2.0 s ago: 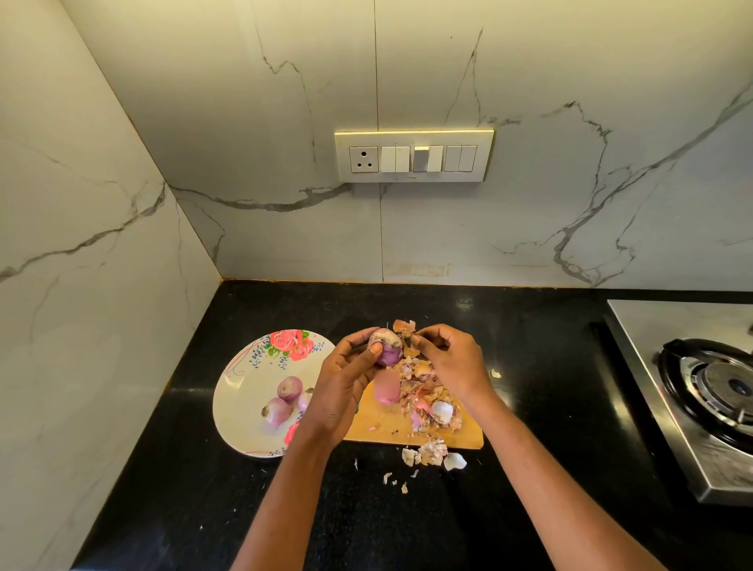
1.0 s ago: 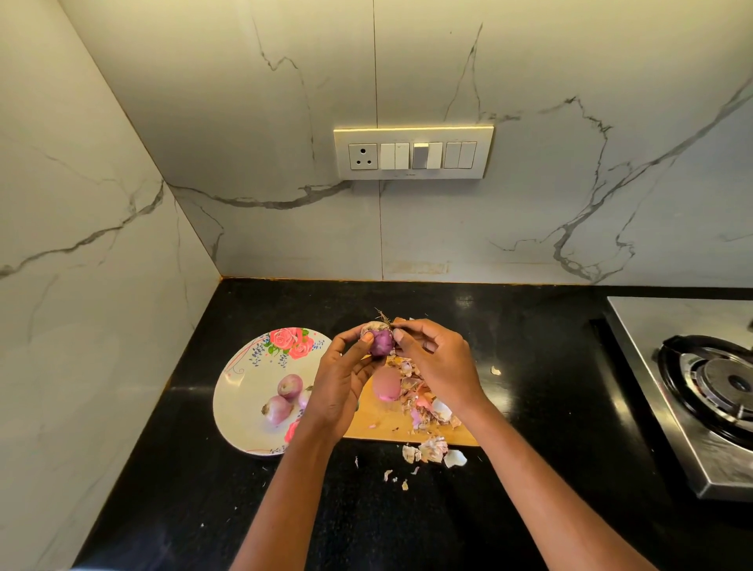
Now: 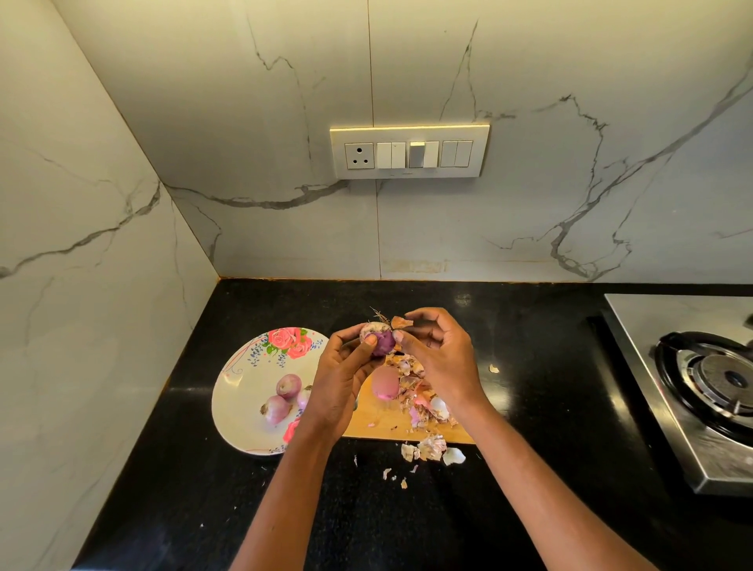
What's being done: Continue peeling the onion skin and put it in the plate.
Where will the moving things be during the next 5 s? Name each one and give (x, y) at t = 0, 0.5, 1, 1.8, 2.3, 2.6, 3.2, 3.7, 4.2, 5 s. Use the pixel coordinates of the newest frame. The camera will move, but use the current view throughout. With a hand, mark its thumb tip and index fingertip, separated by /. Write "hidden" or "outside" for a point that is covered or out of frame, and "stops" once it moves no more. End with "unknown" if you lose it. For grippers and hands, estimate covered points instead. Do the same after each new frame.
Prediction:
right hand: (396, 336)/(406, 318) (416, 329)/(418, 324) (397, 335)/(397, 326) (391, 329)/(389, 318) (396, 332)/(391, 323) (391, 333)/(389, 325) (397, 332)/(392, 324) (394, 334)/(407, 319) (414, 333)/(413, 327) (400, 339)/(402, 330)

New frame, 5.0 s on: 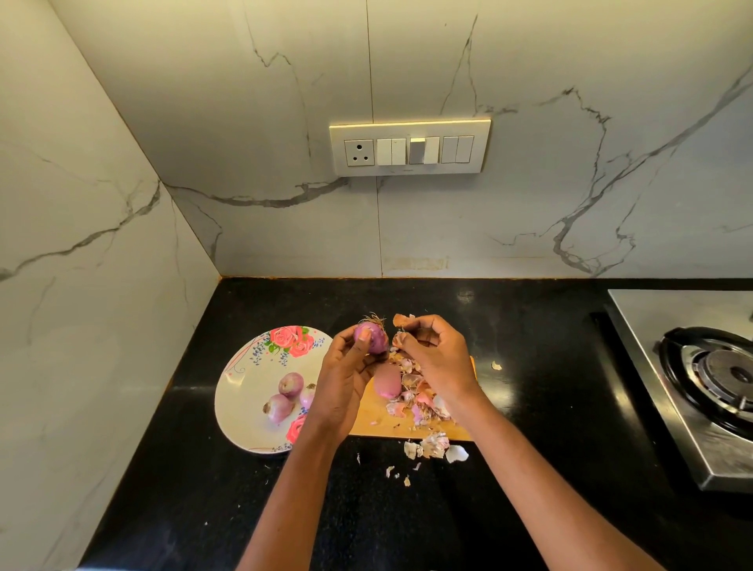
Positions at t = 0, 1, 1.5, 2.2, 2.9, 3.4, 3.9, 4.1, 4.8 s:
left hand: (368, 339)/(373, 328) (368, 339)/(369, 326) (367, 342)/(372, 332) (367, 335)/(382, 339) (357, 326)/(388, 338) (374, 332)/(383, 329) (376, 336)/(380, 332) (373, 338)/(380, 336) (368, 333)/(370, 327)
right hand: (402, 337)/(403, 327) (385, 349)/(385, 328) (392, 348)/(392, 336) (384, 348)/(383, 325) (380, 346)/(379, 316) (391, 330)/(387, 317) (388, 334)/(387, 319) (395, 332)/(390, 322) (389, 342)/(390, 321)

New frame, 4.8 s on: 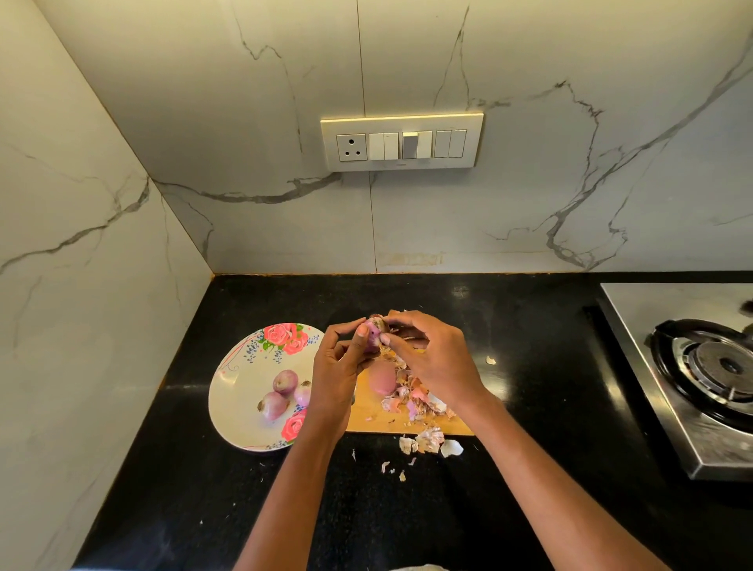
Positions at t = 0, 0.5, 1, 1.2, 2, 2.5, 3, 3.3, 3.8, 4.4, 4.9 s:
right hand: (386, 338)/(387, 317) (400, 331)/(393, 318) (398, 327)/(403, 315) (408, 325)/(407, 317) (395, 332)/(411, 316) (395, 330)/(392, 317) (387, 332)/(388, 324) (392, 328)/(393, 317) (391, 336)/(404, 323) (411, 330)/(413, 322) (384, 332)/(384, 311)

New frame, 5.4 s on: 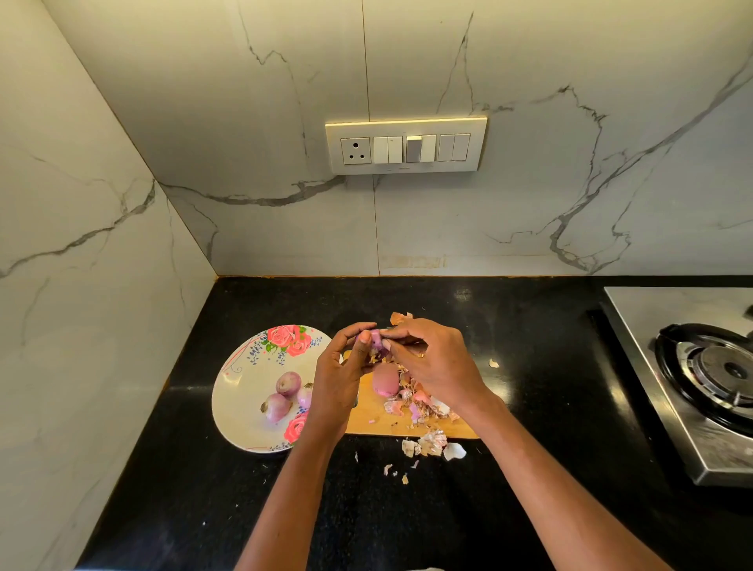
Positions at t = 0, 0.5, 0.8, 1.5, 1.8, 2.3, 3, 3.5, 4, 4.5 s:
left hand: (364, 334)/(374, 326) (367, 334)/(376, 325) (370, 335)/(372, 325) (377, 339)/(374, 328) (383, 344)/(383, 330) stops
right hand: (390, 344)/(388, 330) (390, 345)/(387, 327) (392, 342)/(390, 322) (387, 350)/(403, 323) (408, 334)/(411, 322) (392, 342)/(388, 325) (397, 349)/(394, 335) (391, 351)/(390, 338) (396, 346)/(393, 332) (390, 349)/(406, 322)

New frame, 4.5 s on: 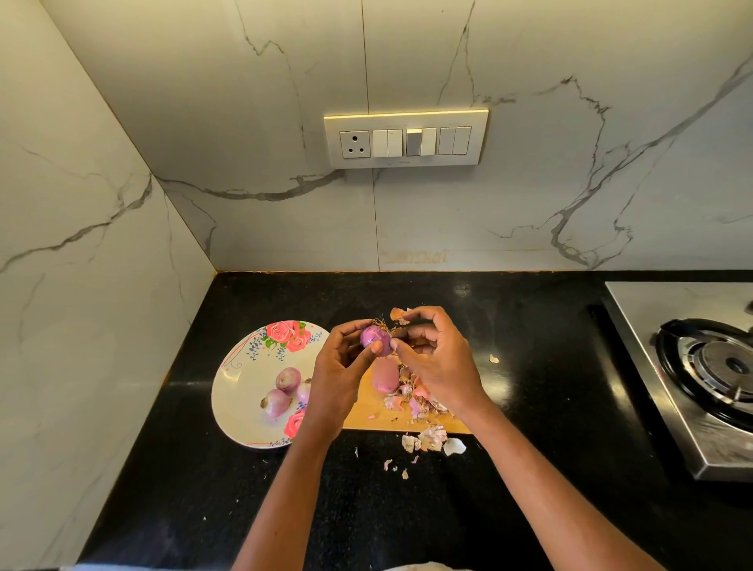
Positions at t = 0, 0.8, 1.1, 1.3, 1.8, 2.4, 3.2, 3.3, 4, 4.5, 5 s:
left hand: (379, 344)/(369, 321) (361, 336)/(369, 320) (361, 334)/(371, 319) (361, 336)/(371, 321) (357, 332)/(365, 319) (371, 333)/(367, 321) (360, 337)/(367, 327) (359, 337)/(368, 327) (364, 336)/(372, 329) (367, 336)/(370, 326) (372, 338)/(369, 324)
right hand: (390, 344)/(406, 317) (389, 343)/(385, 315) (390, 342)/(384, 326) (393, 338)/(391, 331) (398, 359)/(394, 350) (383, 343)/(395, 315) (419, 322)/(427, 308) (427, 319)/(427, 310) (391, 338)/(389, 321) (389, 340)/(393, 317) (391, 346)/(407, 315)

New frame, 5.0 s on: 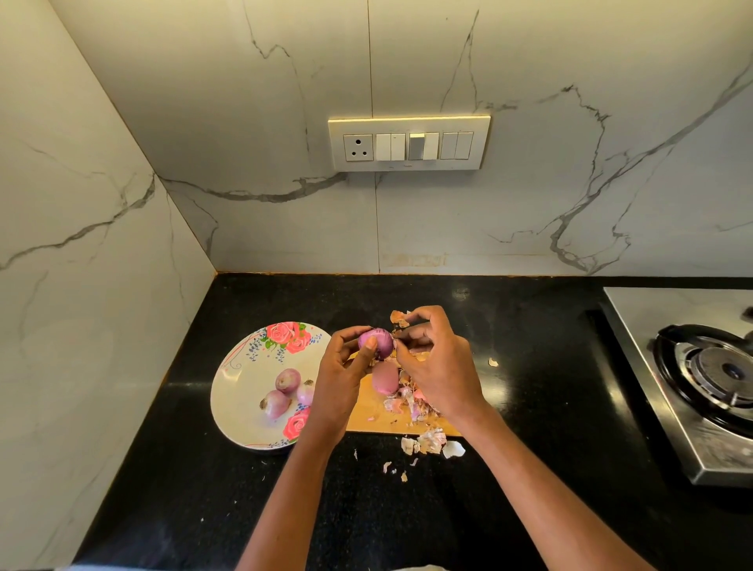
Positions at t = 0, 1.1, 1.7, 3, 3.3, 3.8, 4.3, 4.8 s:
right hand: (392, 347)/(408, 317) (385, 340)/(385, 320) (400, 332)/(395, 320) (385, 349)/(385, 332) (395, 344)/(392, 335) (412, 330)/(406, 320) (397, 338)/(395, 330) (385, 354)/(386, 325)

